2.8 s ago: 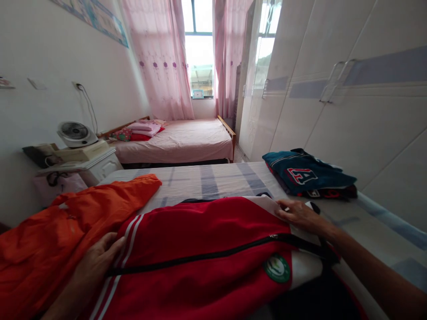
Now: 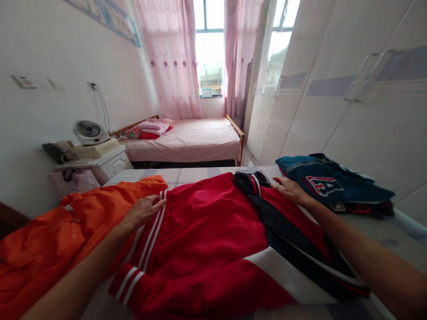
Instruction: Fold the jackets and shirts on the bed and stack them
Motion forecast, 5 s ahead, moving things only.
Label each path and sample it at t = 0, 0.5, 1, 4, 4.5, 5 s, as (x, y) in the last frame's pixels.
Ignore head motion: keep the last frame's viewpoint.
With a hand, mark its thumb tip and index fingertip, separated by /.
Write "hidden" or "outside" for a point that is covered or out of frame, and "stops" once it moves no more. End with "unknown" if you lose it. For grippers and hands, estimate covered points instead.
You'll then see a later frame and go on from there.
red, navy and white track jacket: (217, 244) (215, 235) (221, 237) (230, 248) (214, 235) (215, 228)
left hand: (166, 199)/(163, 203) (159, 191)/(161, 192) (162, 193)/(156, 191) outside/(162, 293) unknown
right hand: (273, 183)/(272, 179) (251, 182)/(249, 181) (260, 177)/(256, 176) unknown

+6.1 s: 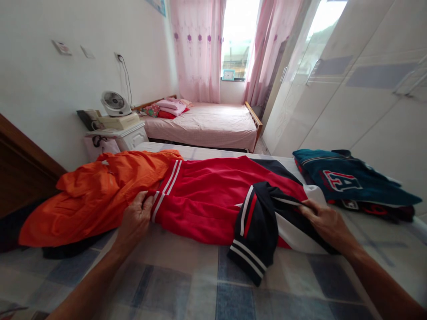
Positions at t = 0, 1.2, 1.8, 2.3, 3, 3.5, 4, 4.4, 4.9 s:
red, navy and white track jacket: (227, 200) (235, 202) (234, 201) (243, 207) (242, 206) (241, 205) (237, 202) (235, 203) (233, 208)
left hand: (154, 198)/(157, 199) (212, 136)/(216, 133) (184, 209)/(186, 196) (164, 220)/(167, 216) (162, 192)/(160, 196) (155, 204)/(151, 193) (169, 215)/(176, 199) (173, 217)/(178, 200) (247, 174)/(244, 171)
right hand: (301, 207)/(299, 208) (310, 208)/(305, 210) (281, 198)/(283, 191) (338, 199)/(330, 199) (337, 207)/(328, 205) (316, 211)/(317, 208) (315, 212)/(323, 188) (307, 214)/(298, 208) (299, 219)/(295, 225)

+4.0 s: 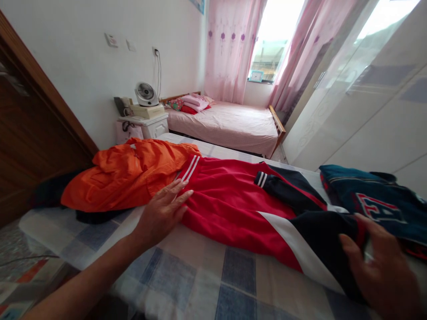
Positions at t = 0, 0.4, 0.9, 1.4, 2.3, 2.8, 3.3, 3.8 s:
red, navy and white track jacket: (254, 209) (249, 209) (246, 213) (253, 210) (252, 212) (259, 213) stops
left hand: (184, 206)/(192, 192) (185, 210)/(191, 194) (266, 181)/(262, 177) (281, 163)/(276, 159) (205, 194)/(202, 188) (204, 182)/(201, 176) (195, 196)/(195, 191) (201, 192)/(204, 191)
right hand: (343, 239)/(358, 214) (331, 239)/(320, 229) (320, 242)/(313, 247) (319, 245)/(314, 248) (311, 244)/(307, 244) (328, 240)/(312, 243) (330, 258)/(323, 237) (329, 249)/(315, 235)

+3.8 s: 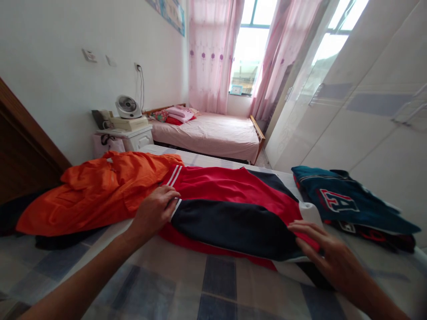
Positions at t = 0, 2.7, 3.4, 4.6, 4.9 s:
red, navy and white track jacket: (234, 216) (220, 219) (223, 218) (224, 228) (225, 231)
left hand: (179, 201)/(183, 199) (173, 180)/(176, 179) unknown
right hand: (295, 241)/(285, 229) (242, 194)/(245, 192) (284, 167)/(281, 165) (300, 218)/(291, 213) (301, 220)/(292, 213)

